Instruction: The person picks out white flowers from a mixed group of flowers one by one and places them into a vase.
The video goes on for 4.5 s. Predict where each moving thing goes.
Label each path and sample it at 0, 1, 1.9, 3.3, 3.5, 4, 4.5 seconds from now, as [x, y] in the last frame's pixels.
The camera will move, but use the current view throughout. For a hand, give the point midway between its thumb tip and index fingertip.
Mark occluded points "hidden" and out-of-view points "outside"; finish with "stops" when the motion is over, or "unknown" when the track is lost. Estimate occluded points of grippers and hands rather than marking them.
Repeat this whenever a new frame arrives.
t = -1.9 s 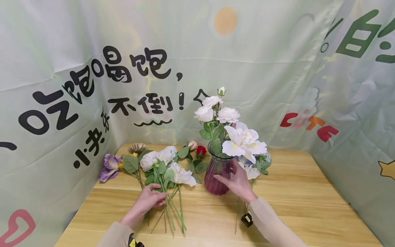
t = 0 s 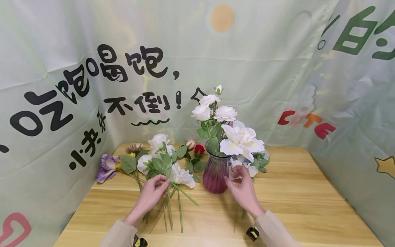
white rose with leafy stem: [164, 165] [167, 165] [160, 164] [182, 117] [185, 107] [185, 92] [191, 95]
left hand: [172, 183] [176, 185] [166, 184] [189, 138] [193, 130] [199, 114] [204, 115]
right hand: [230, 175] [196, 203] [203, 192] [220, 194] [229, 187] [236, 176] [235, 175]

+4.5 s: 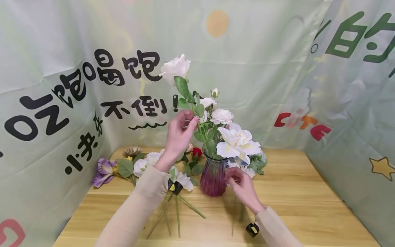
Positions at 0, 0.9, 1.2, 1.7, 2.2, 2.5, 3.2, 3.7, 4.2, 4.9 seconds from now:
white rose with leafy stem: [188, 97] [195, 116] [197, 119] [198, 129] [194, 133] [197, 129] [205, 127] [204, 128] [199, 129] [202, 126]
left hand: [200, 117] [206, 132] [206, 135] [210, 146] [202, 138] [204, 136] [210, 138] stops

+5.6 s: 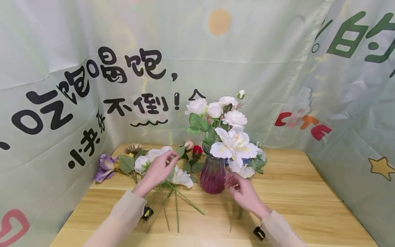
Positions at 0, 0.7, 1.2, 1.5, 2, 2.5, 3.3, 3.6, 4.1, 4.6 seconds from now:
white rose with leafy stem: [153, 174] [153, 174] [153, 174] [157, 175] [157, 174] [155, 173] [152, 164] [148, 155] [146, 143] [156, 131]
left hand: [182, 158] [180, 186] [183, 188] [184, 190] [181, 189] [175, 183] [167, 180] [163, 176] [162, 164] [169, 155]
right hand: [230, 184] [212, 196] [206, 202] [206, 203] [207, 203] [208, 202] [213, 200] [217, 194] [225, 184] [225, 172]

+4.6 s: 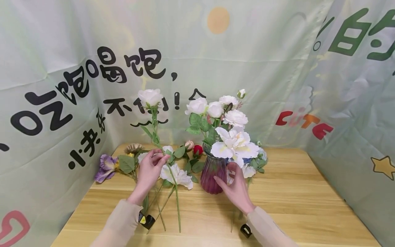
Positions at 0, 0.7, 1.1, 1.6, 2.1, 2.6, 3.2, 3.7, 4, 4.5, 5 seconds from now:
white rose with leafy stem: [156, 132] [172, 103] [174, 87] [177, 88] [192, 99] [198, 107] [198, 114] [200, 115] [200, 116] [206, 118] [209, 120]
left hand: [169, 155] [183, 133] [189, 119] [195, 117] [205, 127] [209, 138] [210, 142] [203, 138] [203, 135] [207, 136] [208, 139]
right hand: [225, 172] [218, 167] stops

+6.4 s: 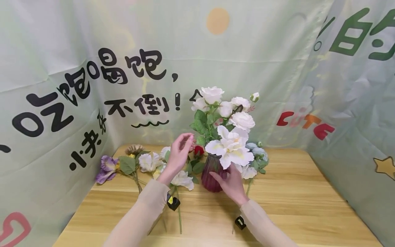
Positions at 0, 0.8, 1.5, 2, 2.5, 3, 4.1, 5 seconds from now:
white iris with yellow streaks: [151, 172] [151, 172] [151, 172] [151, 172] [152, 172] [151, 165] [146, 149] [160, 129]
left hand: [197, 137] [169, 165] [158, 181] [161, 189] [161, 189] [157, 181] [151, 161] [169, 143]
right hand: [218, 168] [231, 181] [212, 193] [207, 195] [208, 197] [208, 198] [182, 200] [197, 200]

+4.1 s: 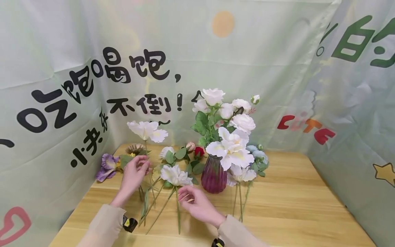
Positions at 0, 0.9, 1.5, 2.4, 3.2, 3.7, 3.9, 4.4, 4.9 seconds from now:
white iris with yellow streaks: [147, 148] [162, 129] [178, 103] [175, 80] [199, 102] [206, 113] [206, 117] [201, 132] [200, 130]
left hand: [151, 161] [170, 143] [186, 118] [191, 98] [207, 118] [213, 129] [213, 132] [208, 136] [205, 135]
right hand: [182, 200] [196, 200] [221, 186] [220, 168] [220, 168] [220, 168] [220, 168] stops

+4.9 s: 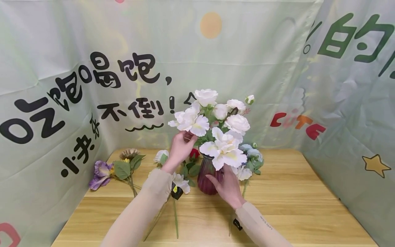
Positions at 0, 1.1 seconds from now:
left hand: [199, 137] [190, 143]

